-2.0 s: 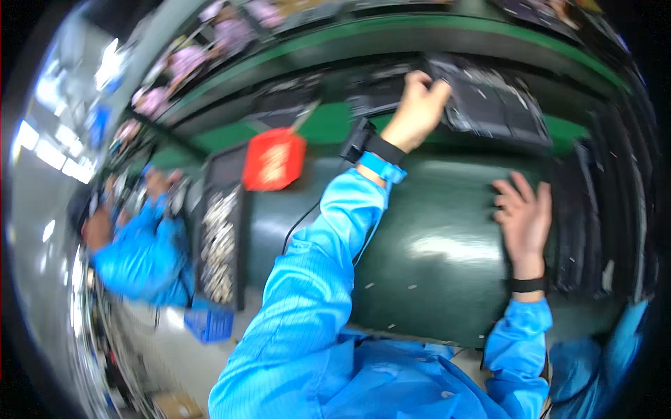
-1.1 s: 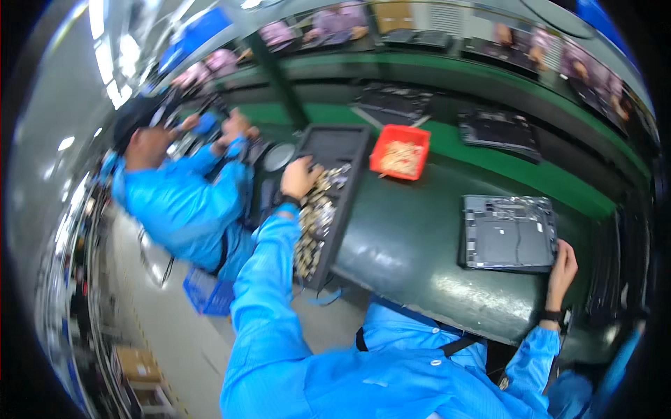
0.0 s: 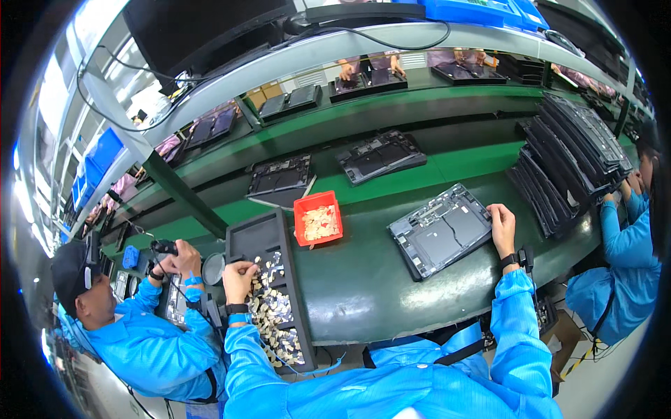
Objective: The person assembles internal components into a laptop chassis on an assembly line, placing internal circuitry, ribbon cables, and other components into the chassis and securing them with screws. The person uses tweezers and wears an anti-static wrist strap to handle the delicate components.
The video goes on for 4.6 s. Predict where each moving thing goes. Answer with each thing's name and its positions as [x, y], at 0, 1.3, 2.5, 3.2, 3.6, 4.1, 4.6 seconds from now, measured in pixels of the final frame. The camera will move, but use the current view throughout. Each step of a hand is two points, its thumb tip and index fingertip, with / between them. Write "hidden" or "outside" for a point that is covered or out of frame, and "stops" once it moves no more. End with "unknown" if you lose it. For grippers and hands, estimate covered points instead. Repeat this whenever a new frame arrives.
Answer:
small black ribbon cable: [255, 270] [430, 251] [428, 252] [424, 271] [424, 272] [418, 269] [422, 253]
left hand: [255, 268]/[250, 265] [427, 253]/[423, 242] [425, 259]/[426, 248] [424, 265]/[423, 256] [421, 268]/[422, 259] [382, 239]/[381, 235] [405, 250]/[399, 251]
right hand: [494, 206]/[489, 210] [434, 257]/[426, 249] [430, 258]/[420, 252] [429, 268]/[421, 265] [426, 270]/[420, 268] [426, 271]/[416, 266] [430, 264]/[423, 254]

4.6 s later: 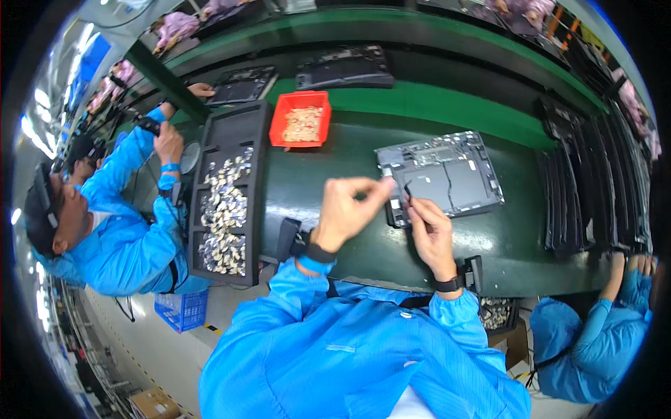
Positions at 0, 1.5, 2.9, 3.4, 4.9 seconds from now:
open gray laptop chassis: [440, 178] [415, 249] hidden hidden [415, 252]
small black ribbon cable: [407, 196] [470, 248] hidden [451, 229] [455, 231]
left hand: [385, 186]/[380, 184] [434, 246]/[449, 218] unknown
right hand: [411, 212]/[408, 198] [472, 242]/[472, 237] unknown

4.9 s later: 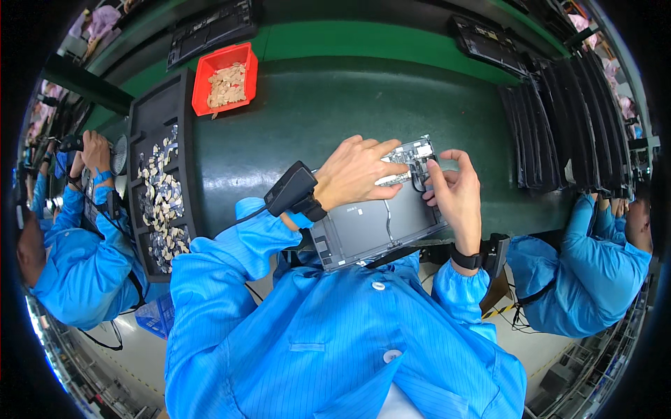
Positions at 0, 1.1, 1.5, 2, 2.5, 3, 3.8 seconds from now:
open gray laptop chassis: [375, 204] [372, 200] [370, 201] [369, 186] [406, 101] [298, 28] [298, 28]
small black ribbon cable: [418, 176] [441, 178] [441, 178] hidden hidden hidden hidden
left hand: [393, 189]/[402, 171] [426, 194]/[431, 184] [431, 214]/[431, 187] [414, 236]/[434, 186] [425, 178]/[430, 140] [343, 90]/[334, 69] [357, 71]/[357, 90]
right hand: [430, 164]/[434, 160] [458, 170]/[454, 167] [452, 171]/[448, 170] [440, 174]/[442, 180] [463, 111]/[455, 114] [348, 59]/[349, 55] [335, 91]/[344, 77]

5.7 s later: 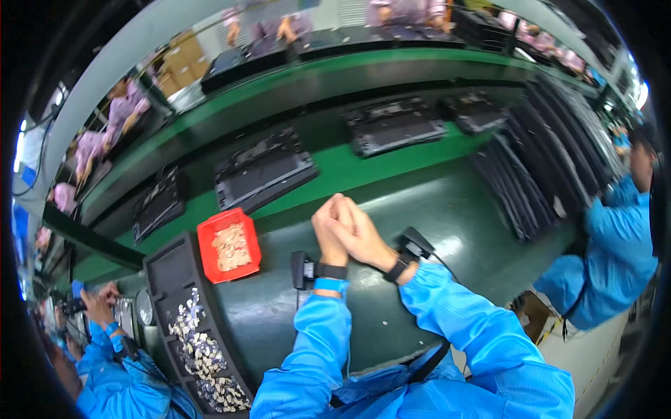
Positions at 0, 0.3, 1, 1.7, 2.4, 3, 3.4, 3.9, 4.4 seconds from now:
open gray laptop chassis: [395, 126] [395, 126] [395, 126] [395, 126] [357, 133] [409, 258] [393, 265] [393, 283] [393, 283]
small black ribbon cable: hidden hidden hidden hidden hidden hidden hidden [166, 297] [177, 286]
left hand: [344, 197]/[347, 213] [353, 204]/[357, 209] [336, 193]/[334, 212] [328, 203]/[331, 219] [343, 199]/[342, 208] [245, 329]/[244, 328] [181, 303]/[176, 304] [153, 292]/[151, 287] [166, 287]/[162, 281]
right hand: [328, 223]/[332, 210] [350, 226]/[347, 211] [339, 210]/[336, 199] [312, 237]/[317, 225] [402, 123]/[409, 118] [474, 251]/[473, 236] [459, 256]/[460, 239] [460, 272]/[474, 250] [397, 322]/[392, 315]

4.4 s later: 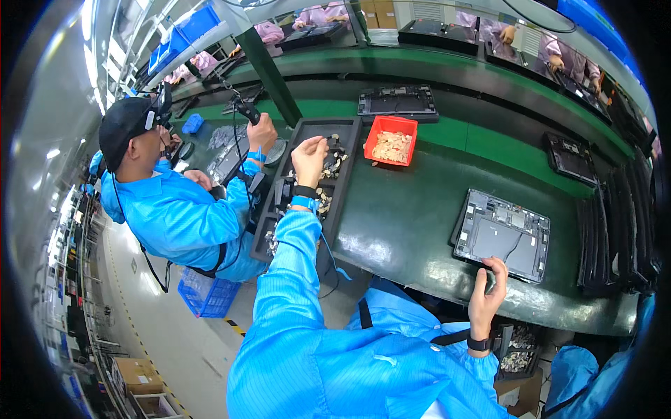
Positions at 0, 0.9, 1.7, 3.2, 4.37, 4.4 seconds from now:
open gray laptop chassis: [397, 103] [397, 103] [397, 103] [383, 95] [375, 95] [375, 95]
small black ribbon cable: [333, 149] [460, 256] [454, 254] [478, 254] [461, 255] [461, 253]
left hand: [325, 142]/[322, 138] [459, 246]/[461, 235] [451, 249]/[456, 246] [362, 113]/[350, 93] [459, 238]/[464, 234] [456, 231]/[460, 227]
right hand: [483, 274]/[485, 264] [464, 261]/[465, 249] [458, 258]/[456, 252] [482, 263]/[480, 254] [467, 268]/[463, 256] [466, 267]/[463, 255]

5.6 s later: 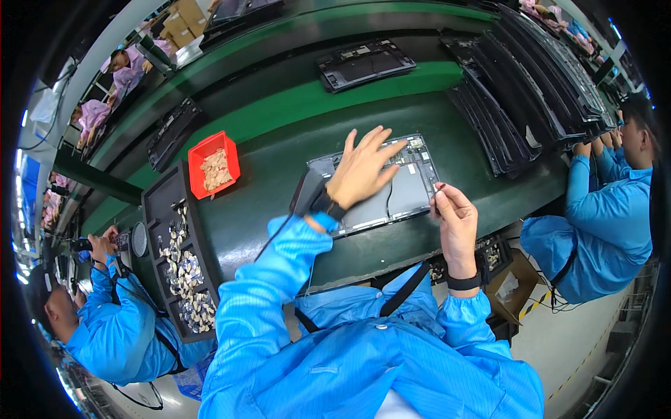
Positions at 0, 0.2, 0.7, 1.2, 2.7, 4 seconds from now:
open gray laptop chassis: [373, 184] [375, 197] [363, 222] [363, 223] [364, 223] [369, 224]
small black ribbon cable: [434, 194] [440, 199] [405, 194] stops
left hand: [396, 168]/[402, 142] [393, 183]/[398, 165] [387, 207]/[390, 192] [388, 206]/[392, 191] stops
right hand: [438, 196]/[435, 183] [441, 200]/[439, 190] [406, 185]/[408, 184] stops

